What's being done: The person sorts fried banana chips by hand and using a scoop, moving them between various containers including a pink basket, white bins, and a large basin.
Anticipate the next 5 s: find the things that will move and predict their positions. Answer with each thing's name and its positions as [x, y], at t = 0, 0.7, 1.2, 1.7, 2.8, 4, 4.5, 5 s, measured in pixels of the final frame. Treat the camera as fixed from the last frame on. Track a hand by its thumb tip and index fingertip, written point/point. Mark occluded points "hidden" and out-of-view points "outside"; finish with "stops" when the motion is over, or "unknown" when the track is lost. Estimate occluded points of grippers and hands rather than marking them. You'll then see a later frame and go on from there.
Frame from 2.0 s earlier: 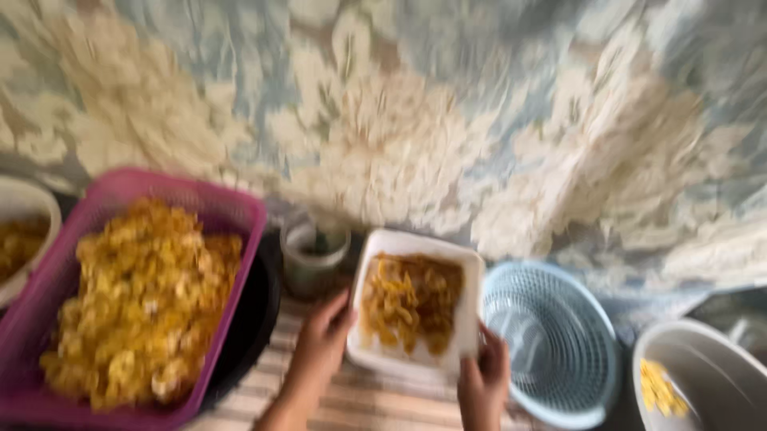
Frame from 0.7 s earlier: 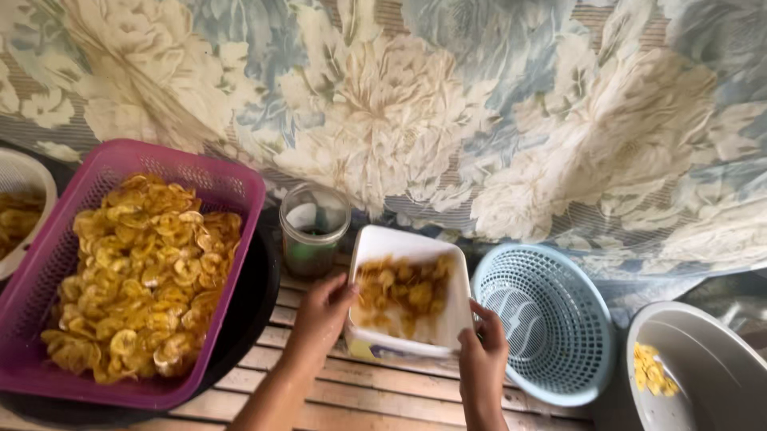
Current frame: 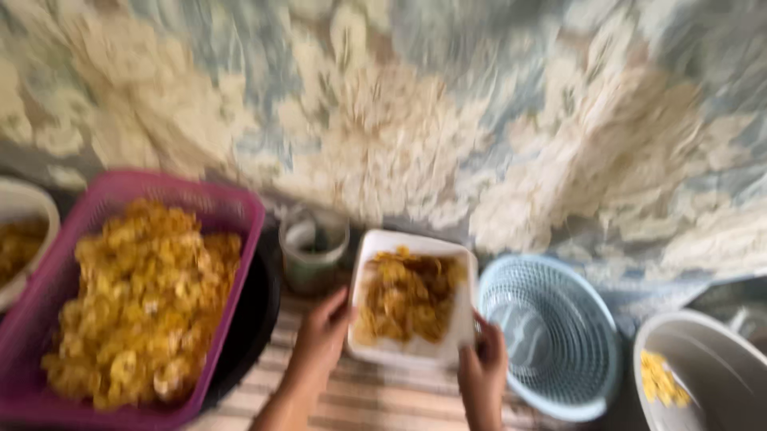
white square plastic tub: [411, 300] [417, 323] [423, 313] [426, 305] [415, 291] [411, 304] [413, 298] [414, 307]
batch of syrup-coated banana chips: [407, 296] [414, 315] [418, 305] [420, 297] [410, 295] [405, 306] [407, 292] [409, 304]
left hand: [353, 310]/[352, 295] [354, 327]/[348, 308] [365, 321]/[356, 300] [361, 312]/[358, 292] [356, 297]/[362, 288] [358, 301]/[364, 302] [358, 299]/[365, 292] [360, 303]/[368, 301]
right hand: [465, 341]/[473, 311] [471, 353]/[482, 327] [474, 347]/[483, 317] [475, 343]/[484, 312] [475, 341]/[481, 314] [476, 354]/[483, 322] [476, 349]/[484, 318] [476, 359]/[483, 330]

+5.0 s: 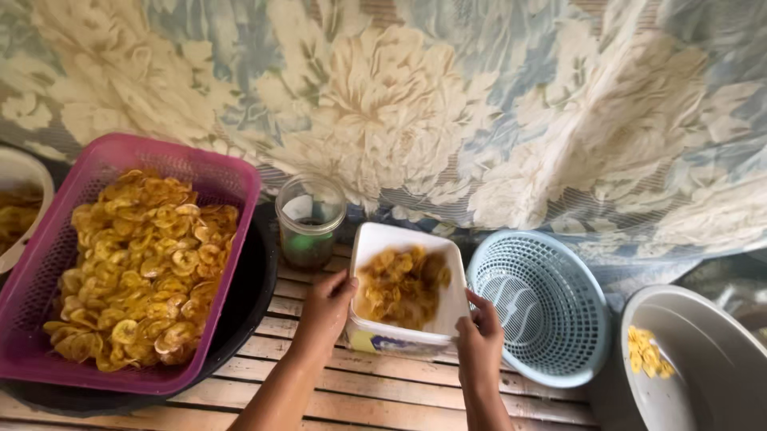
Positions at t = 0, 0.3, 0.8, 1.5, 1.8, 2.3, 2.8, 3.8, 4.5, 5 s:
white square plastic tub: [406, 290] [414, 289] [416, 281] [411, 274] [415, 272] [417, 271] [416, 284] [414, 295] stops
batch of syrup-coated banana chips: [401, 286] [402, 293] [409, 288] [406, 270] [410, 274] [410, 272] [411, 284] [413, 289] [406, 299] [410, 295]
left hand: [353, 286]/[361, 284] [355, 291]/[357, 284] [354, 285]/[358, 277] [353, 273]/[358, 274] [357, 275]/[356, 268] [358, 273]/[357, 260] [357, 286]/[355, 271] [355, 295]/[356, 282] [356, 297]/[359, 284] [357, 295]/[352, 281]
right hand: [467, 339]/[475, 310] [470, 339]/[477, 307] [471, 329]/[480, 298] [471, 322]/[478, 292] [471, 319]/[481, 288] [471, 316]/[481, 283] [470, 324]/[482, 291] [467, 330]/[477, 296] [468, 337]/[477, 306] [469, 334]/[478, 303]

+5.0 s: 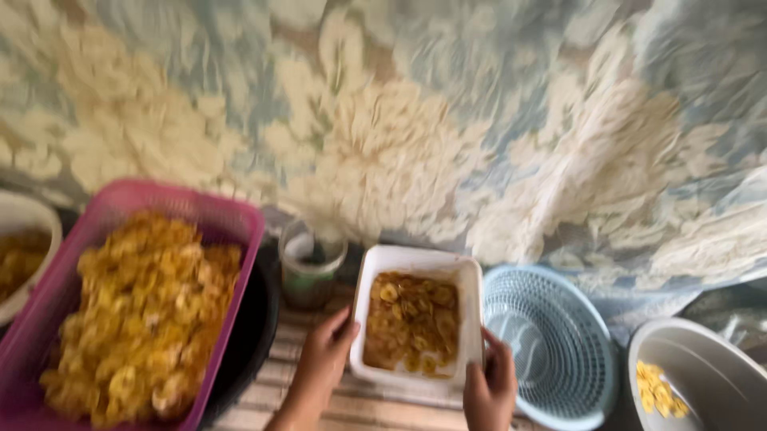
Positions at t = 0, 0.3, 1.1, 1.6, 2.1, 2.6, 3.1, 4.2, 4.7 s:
white square plastic tub: [417, 320] [424, 322] [410, 297] [408, 295] [405, 297] [411, 295] [413, 296] [412, 299] [409, 314]
batch of syrup-coated banana chips: [412, 321] [419, 313] [406, 299] [403, 296] [397, 298] [399, 301] [404, 305] [410, 295] [405, 311]
left hand: [359, 322]/[354, 307] [365, 325]/[362, 306] [355, 301]/[358, 293] [351, 301]/[358, 295] [350, 298]/[357, 291] [356, 299]/[361, 294] [356, 302]/[359, 289] [351, 309]/[352, 291] [352, 321]/[352, 305]
right hand: [473, 361]/[481, 328] [472, 355]/[484, 325] [469, 348]/[478, 319] [468, 349]/[475, 318] [465, 345]/[472, 317] [467, 347]/[475, 317] [469, 345]/[478, 313] [467, 340]/[473, 307] [464, 351]/[469, 321]

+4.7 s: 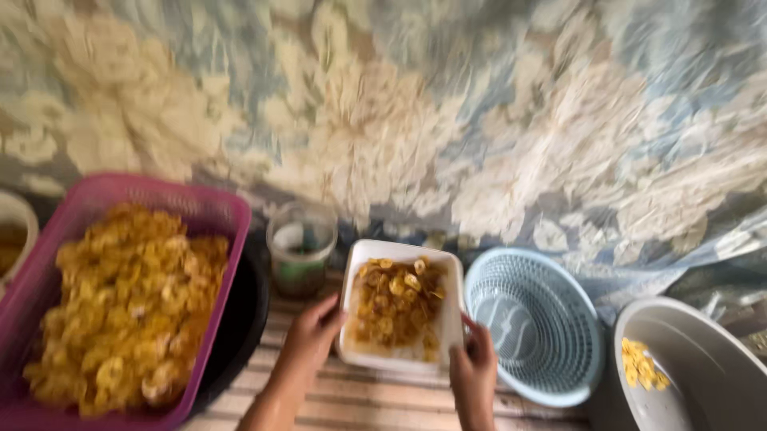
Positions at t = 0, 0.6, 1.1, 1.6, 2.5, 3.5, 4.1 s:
white square plastic tub: [400, 305] [403, 308] [406, 307] [407, 305] [402, 289] [407, 283] [412, 291]
batch of syrup-coated banana chips: [397, 303] [396, 313] [400, 312] [399, 309] [397, 284] [400, 280] [408, 289]
left hand: [345, 314]/[344, 298] [345, 317]/[343, 302] [347, 317]/[347, 301] [346, 313]/[342, 297] [343, 296]/[337, 281] [351, 287]/[356, 275] [353, 304]/[350, 282]
right hand: [455, 339]/[460, 310] [459, 350]/[466, 319] [463, 348]/[471, 317] [463, 344]/[471, 311] [462, 336]/[471, 307] [464, 334]/[471, 304] [465, 324]/[476, 296]

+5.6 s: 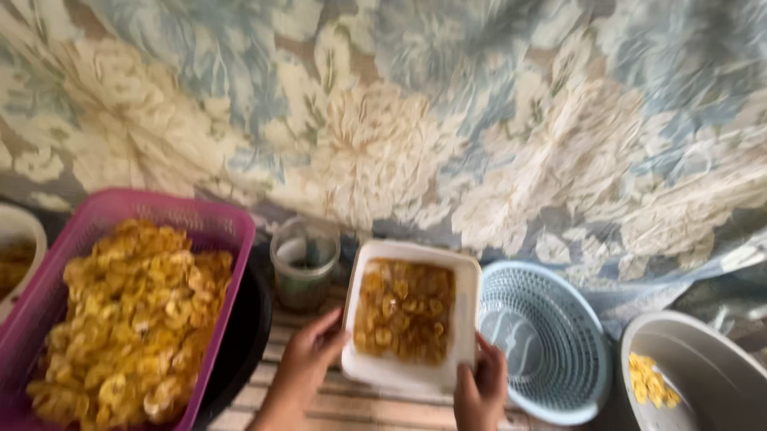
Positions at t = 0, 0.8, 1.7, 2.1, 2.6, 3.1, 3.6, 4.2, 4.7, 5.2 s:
white square plastic tub: [411, 316] [401, 310] [406, 309] [407, 304] [404, 292] [585, 246] [624, 267] [600, 287] [618, 306] [609, 307]
batch of syrup-coated banana chips: [404, 310] [398, 310] [403, 301] [399, 308] [392, 301] [561, 244] [580, 296] [506, 332] [513, 339] [513, 329]
left hand: [348, 332]/[344, 310] [345, 322]/[348, 304] [342, 320]/[340, 297] [344, 319]/[341, 295] [347, 307]/[346, 285] [465, 292]/[459, 263] [489, 342]/[478, 317] [483, 335]/[480, 310] [488, 332]/[490, 308] [486, 333]/[489, 313]
right hand: [459, 350]/[470, 321] [460, 359]/[468, 329] [458, 342]/[467, 312] [464, 347]/[473, 315] [458, 322]/[468, 299] [672, 290]/[697, 241] [634, 314]/[630, 285] [628, 355]/[611, 330] [649, 360]/[631, 339] [637, 364]/[625, 343]

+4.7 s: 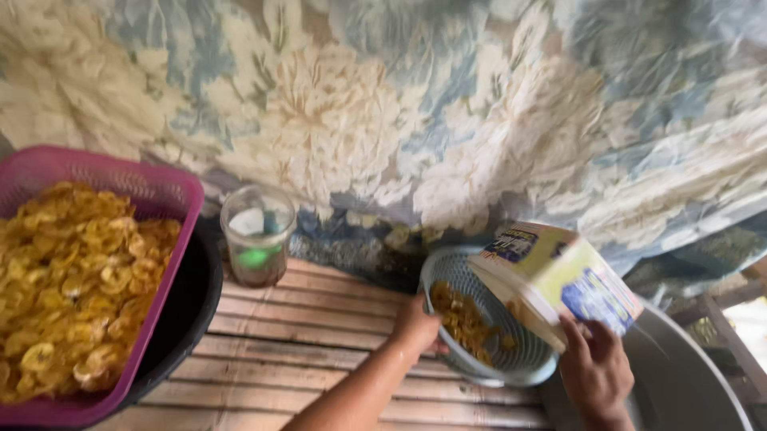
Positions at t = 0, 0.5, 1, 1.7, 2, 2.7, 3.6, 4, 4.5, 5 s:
white square plastic tub: [555, 284] [548, 285] [558, 289] [560, 285] [561, 286] [576, 282] [336, 284] [355, 300] stops
large gray basin: [657, 374] [657, 374] [657, 374] [657, 374] [657, 374] [657, 374] [657, 374] [700, 398] [733, 349] [570, 235]
small pile of yellow banana chips: [587, 348] [587, 348] [587, 348] [587, 348] [587, 348] [587, 348] [587, 348] [600, 372] [602, 319] [474, 266]
left hand: [440, 315]/[442, 293] [438, 317]/[441, 298] [434, 312]/[430, 288] [430, 311]/[422, 284] [430, 314]/[421, 286] [433, 320]/[423, 296] [284, 296]/[272, 272] [395, 294]/[375, 249] [562, 338]/[515, 303] [434, 277]/[435, 267]
right hand: [582, 331]/[565, 313] [574, 337]/[562, 318] [590, 347]/[573, 319] [588, 345]/[580, 317] [589, 345]/[582, 316] [613, 340]/[633, 310] [573, 360]/[602, 338] outside/[581, 412] outside/[599, 413] [509, 300]/[549, 274]

